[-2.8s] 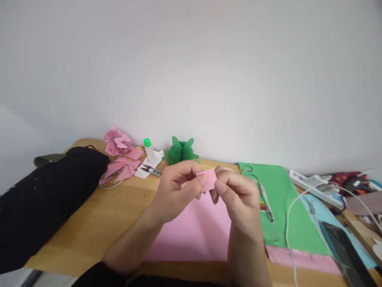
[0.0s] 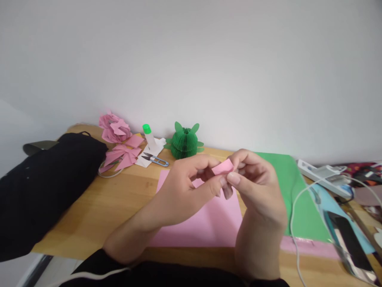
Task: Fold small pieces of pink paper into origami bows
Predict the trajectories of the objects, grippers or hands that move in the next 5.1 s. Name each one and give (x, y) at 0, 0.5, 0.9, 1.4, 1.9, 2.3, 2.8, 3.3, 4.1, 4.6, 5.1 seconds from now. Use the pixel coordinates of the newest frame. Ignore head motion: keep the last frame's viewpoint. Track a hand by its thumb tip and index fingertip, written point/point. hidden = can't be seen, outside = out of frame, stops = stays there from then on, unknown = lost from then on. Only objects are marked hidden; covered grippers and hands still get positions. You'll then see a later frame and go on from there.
small folded pink paper: (223, 168) (226, 163) (222, 156) (215, 172) (217, 166) (223, 159) (224, 156) stops
left hand: (228, 175)/(229, 188) (226, 174)/(231, 178) (220, 162)/(221, 175) (213, 166)/(201, 181) (220, 160)/(217, 176) (222, 169)/(220, 182) (221, 167)/(225, 158) (221, 166)/(230, 166) (219, 166)/(225, 167) (218, 166)/(225, 165) (220, 164)/(223, 162)
right hand: (227, 175)/(233, 175) (224, 167)/(234, 164) (225, 161)/(227, 156) (223, 168)/(222, 158) (218, 178)/(226, 171) (224, 170)/(229, 170) (228, 166)/(230, 167) (227, 167)/(231, 168) (225, 168)/(232, 165) (225, 166)/(231, 165) (223, 163)/(231, 161)

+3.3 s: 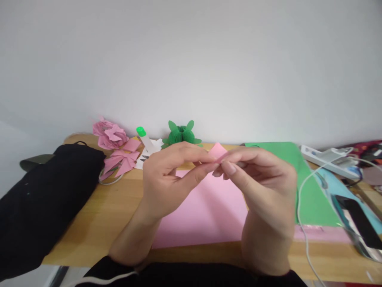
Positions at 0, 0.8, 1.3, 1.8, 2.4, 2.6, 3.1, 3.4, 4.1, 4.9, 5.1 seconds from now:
small folded pink paper: (217, 152) (216, 152) (216, 153) (216, 152) (216, 152) (216, 151) (215, 149) (213, 149) (207, 149) (221, 151) (220, 158)
left hand: (214, 163)/(222, 164) (213, 164)/(218, 165) (212, 163)/(218, 163) (214, 161)/(216, 159) (214, 160)/(215, 158) (214, 160)/(215, 157) (211, 156)/(209, 154) (211, 157)/(209, 145) (208, 154)/(212, 159) (228, 165)/(230, 160) (225, 170)/(223, 165)
right hand: (220, 165)/(225, 165) (220, 164)/(224, 162) (219, 163)/(224, 162) (217, 160)/(225, 157) (217, 158)/(224, 155) (216, 158)/(225, 156) (213, 157)/(218, 155) (214, 158)/(219, 157) (211, 158)/(212, 162) (222, 160)/(222, 163) (221, 166)/(221, 167)

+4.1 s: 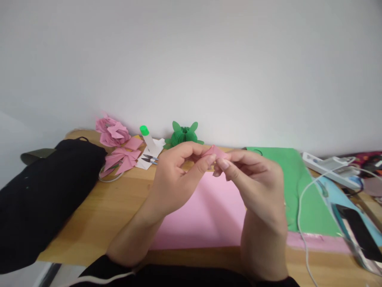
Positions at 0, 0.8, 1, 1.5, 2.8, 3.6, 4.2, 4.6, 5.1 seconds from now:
small folded pink paper: (214, 152) (230, 155) (229, 162) (228, 167) (230, 159) (245, 174) (247, 179) stops
left hand: (214, 157)/(218, 163) (236, 169)/(241, 165) (235, 174)/(235, 170) (229, 177)/(227, 171) (229, 164)/(237, 174) (240, 178)/(259, 180) (242, 181)/(254, 186) (245, 182)/(251, 189) (244, 181)/(247, 189)
right hand: (217, 162)/(218, 165) (230, 164)/(231, 167) (229, 170)/(230, 171) (224, 177)/(231, 176) (228, 167)/(231, 175) (227, 176)/(240, 177) (233, 180)/(247, 177) (235, 180)/(254, 181) (240, 181)/(256, 179)

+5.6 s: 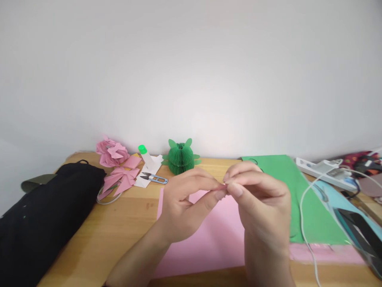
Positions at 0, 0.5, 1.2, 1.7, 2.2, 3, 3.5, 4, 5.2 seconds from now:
small folded pink paper: (223, 187) (220, 182) (214, 176) (214, 177) (213, 177) (215, 179) (215, 180) (217, 175) (213, 185)
left hand: (226, 190)/(229, 198) (216, 181)/(218, 201) (215, 176)/(219, 188) (219, 176)/(213, 195) (211, 174)/(213, 194) (211, 180)/(219, 189) (215, 181)/(219, 182) (196, 171)/(207, 181) (211, 180)/(219, 189)
right hand: (224, 185)/(231, 186) (225, 173)/(223, 185) (219, 178)/(218, 188) (219, 178)/(219, 191) (219, 179)/(220, 188) (221, 182)/(223, 190) (223, 181)/(227, 186) (227, 177)/(230, 182) (216, 185)/(219, 192)

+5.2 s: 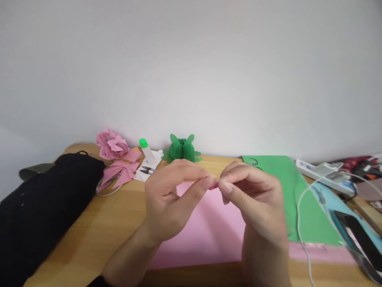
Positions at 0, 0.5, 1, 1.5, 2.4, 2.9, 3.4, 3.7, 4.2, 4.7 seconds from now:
small folded pink paper: (215, 183) (218, 177) (218, 173) (221, 171) (225, 169) (229, 174) (227, 173) (229, 171) (225, 171) (221, 169)
left hand: (214, 177)/(221, 186) (222, 181)/(227, 199) (216, 174)/(222, 194) (215, 177)/(216, 194) (216, 174)/(215, 189) (223, 182)/(222, 192) (218, 179)/(218, 191) (221, 180)/(223, 188) (218, 176)/(218, 189) (215, 175)/(217, 185)
right hand: (218, 183)/(221, 189) (225, 173)/(229, 190) (219, 178)/(221, 182) (223, 174)/(226, 184) (221, 171)/(226, 186) (225, 177)/(228, 188) (225, 176)/(226, 182) (226, 173)/(229, 180) (223, 175)/(225, 182) (227, 171)/(220, 184)

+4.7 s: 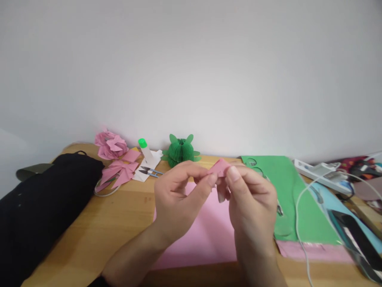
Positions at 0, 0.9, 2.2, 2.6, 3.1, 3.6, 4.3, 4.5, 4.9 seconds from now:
left hand: (214, 174)/(216, 184) (211, 165)/(220, 170) (219, 174)/(220, 169) (215, 169)/(223, 169) (209, 169)/(220, 174) (208, 170)/(218, 172) (207, 167)/(212, 175) (207, 167)/(213, 175) (211, 173)/(219, 170)
right hand: (226, 170)/(219, 182) (222, 170)/(222, 170) (222, 180)/(224, 163) (220, 182)/(224, 163) (224, 177)/(223, 162) (223, 174)/(223, 157) stops

